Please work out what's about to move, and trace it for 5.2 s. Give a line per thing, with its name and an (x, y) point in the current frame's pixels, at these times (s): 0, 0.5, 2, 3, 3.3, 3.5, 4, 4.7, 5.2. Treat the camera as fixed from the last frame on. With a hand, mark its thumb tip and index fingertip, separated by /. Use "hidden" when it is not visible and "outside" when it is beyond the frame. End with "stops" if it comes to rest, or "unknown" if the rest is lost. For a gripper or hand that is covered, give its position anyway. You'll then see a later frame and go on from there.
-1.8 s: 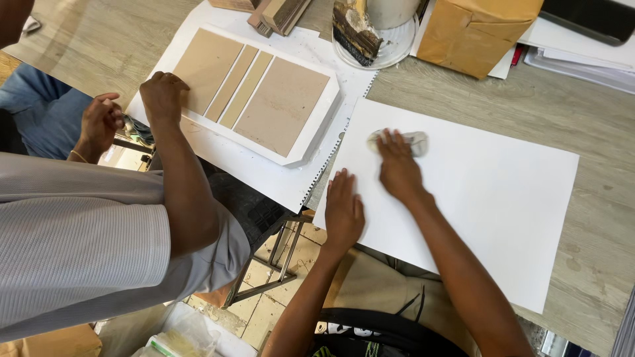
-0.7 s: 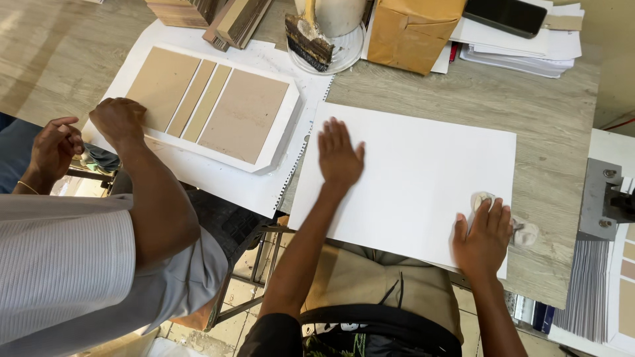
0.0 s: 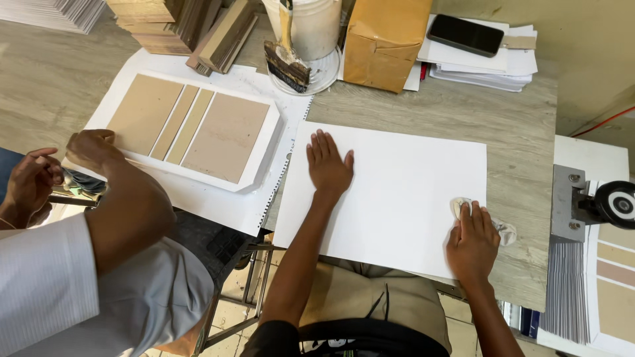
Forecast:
crumpled white cloth rag: (483, 221) (484, 220) (532, 212) (527, 217) (526, 214) (527, 215) (528, 214) (529, 215) (551, 211)
white cover sheet with cardboard panels: (187, 127) (187, 127) (187, 127) (187, 127) (187, 127) (187, 127) (187, 127) (187, 127) (312, 169)
left hand: (354, 156)/(328, 141) (448, 246)/(451, 219) (305, 233)/(292, 214) (278, 243)/(280, 239) (287, 252)/(308, 254) (281, 250)/(289, 263) (250, 245)/(260, 241) (199, 162)/(234, 164) (365, 192)/(394, 200)
right hand: (460, 231)/(466, 211) (461, 233)/(466, 211) (494, 211)/(511, 195) (503, 216)/(521, 204) (503, 215)/(514, 206) (506, 216)/(517, 205) (505, 216)/(517, 205) (505, 215)/(516, 204) (492, 204)/(456, 188)

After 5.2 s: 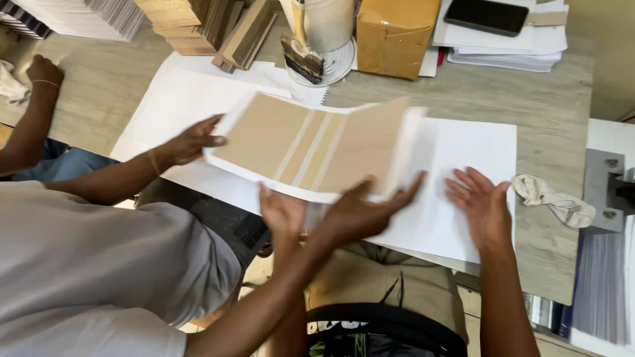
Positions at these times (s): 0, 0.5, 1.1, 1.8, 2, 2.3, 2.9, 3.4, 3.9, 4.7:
crumpled white cloth rag: (554, 200) (554, 200) (554, 200) (554, 200) (554, 200) (554, 200) (554, 200) (468, 130) (453, 127) (431, 122)
white cover sheet with cardboard panels: (314, 151) (406, 200) (408, 185) (397, 185) (401, 184) (403, 177) (397, 176) (400, 173) (399, 161) (399, 156)
left hand: (375, 180)/(405, 188) (351, 237)/(367, 216) (386, 223)/(387, 220) (419, 169)/(425, 147) (412, 167)/(416, 148) (414, 159)/(418, 140) (455, 180)/(458, 154) (453, 183)/(450, 167) (446, 174)/(433, 152) (416, 165)/(410, 156)
right hand: (511, 193)/(476, 179) (562, 156)/(489, 161) (451, 175)/(451, 156) (458, 182)/(465, 160) (462, 182)/(470, 159) (463, 177)/(472, 156) (480, 186)/(479, 169) (470, 156)/(470, 153) (454, 159)/(453, 162) (437, 155)/(435, 161)

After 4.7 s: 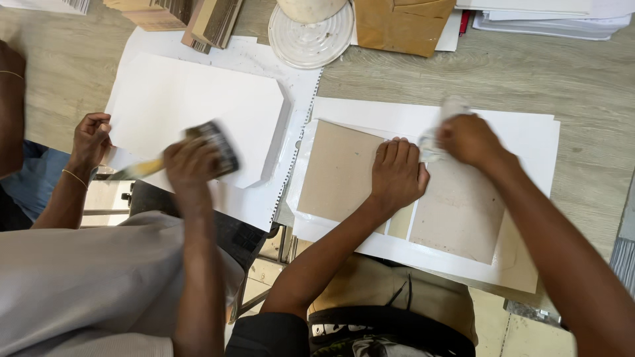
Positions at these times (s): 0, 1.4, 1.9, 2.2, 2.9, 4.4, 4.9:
crumpled white cloth rag: (443, 129) (506, 163) (484, 156) (491, 159) (417, 135) (467, 122) (473, 117)
white cover sheet with cardboard panels: (399, 191) (415, 208) (413, 207) (412, 207) (402, 203) (408, 210) (405, 211)
left hand: (422, 168)/(415, 158) (417, 178)/(408, 148) (412, 182)/(403, 146) (409, 181)/(398, 148) (382, 174)/(360, 145) (355, 172)/(353, 159) (356, 165)/(353, 149)
right hand: (448, 146)/(446, 153) (506, 172)/(499, 180) (487, 182)/(469, 175) (475, 184)/(467, 179) (416, 154)/(413, 157) (454, 132)/(453, 125) (404, 160)/(406, 159)

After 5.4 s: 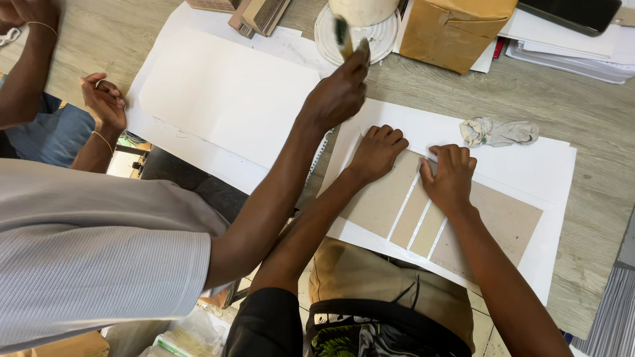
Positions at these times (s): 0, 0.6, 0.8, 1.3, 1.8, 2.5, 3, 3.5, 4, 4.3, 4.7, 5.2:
crumpled white cloth rag: (498, 133) (498, 133) (498, 133) (498, 133) (498, 133) (498, 133) (493, 127) (508, 190) (362, 137) (478, 187) (577, 214) (599, 199)
left hand: (404, 151)/(407, 152) (419, 163)/(422, 146) (420, 165)/(429, 150) (422, 160)/(423, 152) (413, 175)/(415, 153) (423, 181)/(434, 159) (422, 181)/(413, 151) (412, 177)/(394, 144) (380, 171)/(382, 159) (374, 170)/(379, 163) stops
right hand: (428, 164)/(433, 157) (432, 152)/(434, 154) (430, 153)/(431, 152) (425, 173)/(430, 157) (419, 185)/(422, 166) (422, 194)/(446, 177) (466, 139)/(465, 125) (496, 196)/(494, 202) (362, 137)/(364, 138) (477, 191)/(473, 195) (578, 219)/(568, 222) (468, 170)/(483, 192)

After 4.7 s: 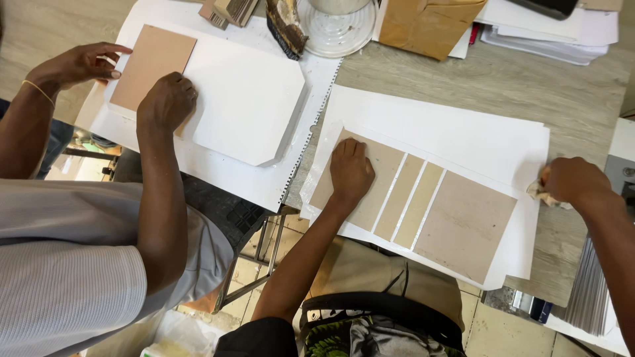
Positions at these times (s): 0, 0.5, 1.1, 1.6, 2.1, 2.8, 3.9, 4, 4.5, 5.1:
crumpled white cloth rag: (552, 191) (571, 176) (571, 176) (571, 176) (571, 176) (571, 176) (571, 176) (571, 176) (571, 176) (475, 139)
white cover sheet with cardboard panels: (410, 201) (411, 201) (426, 196) (467, 166) (402, 195) (406, 182) stops
left hand: (361, 163)/(364, 157) (362, 162)/(364, 156) (330, 186)/(295, 168) (396, 157)/(398, 139) (408, 156)/(414, 154) (431, 152)/(434, 143) (441, 159)/(448, 148) (441, 157)/(447, 146) (463, 177)/(471, 155) (466, 176)/(466, 160)
right hand: (553, 196)/(544, 199) (451, 156)/(466, 176) (430, 148)/(428, 155) (532, 225)/(544, 206) (448, 254)/(434, 249) (467, 178)/(475, 164) (495, 181)/(509, 169) (489, 181)/(497, 162) (487, 188)/(495, 168) (490, 150)/(488, 142)

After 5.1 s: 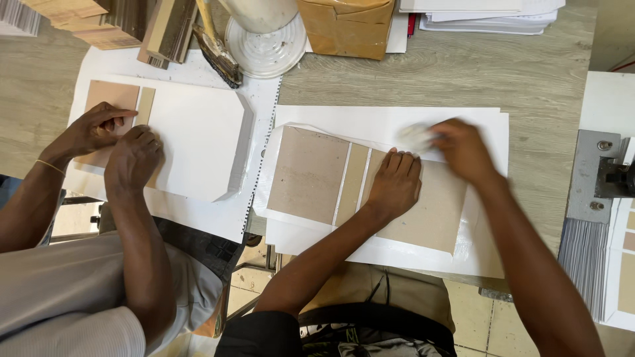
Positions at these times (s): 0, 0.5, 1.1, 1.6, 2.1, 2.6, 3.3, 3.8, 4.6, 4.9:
crumpled white cloth rag: (425, 137) (402, 145) (445, 162) (444, 163) (448, 166) (448, 164) (377, 153) (409, 165) (456, 130) (456, 130)
white cover sheet with cardboard panels: (362, 188) (358, 187) (365, 192) (380, 203) (383, 207) (382, 207) (382, 211) stops
left hand: (420, 178)/(418, 161) (395, 171)/(384, 148) (393, 177)/(383, 154) (406, 186)/(395, 161) (320, 170)/(321, 152) (310, 164)/(306, 151) (372, 184)/(371, 170) (342, 180)/(317, 154) (376, 176)/(373, 165) (379, 169)/(382, 165)
right hand: (448, 143)/(442, 136) (419, 151)/(416, 158) (462, 166)/(457, 173) (459, 172)/(451, 175) (459, 178)/(454, 181) (459, 177)/(455, 179) (388, 166)/(385, 164) (415, 172)/(416, 169) (404, 175)/(406, 160) (393, 176)/(395, 171)

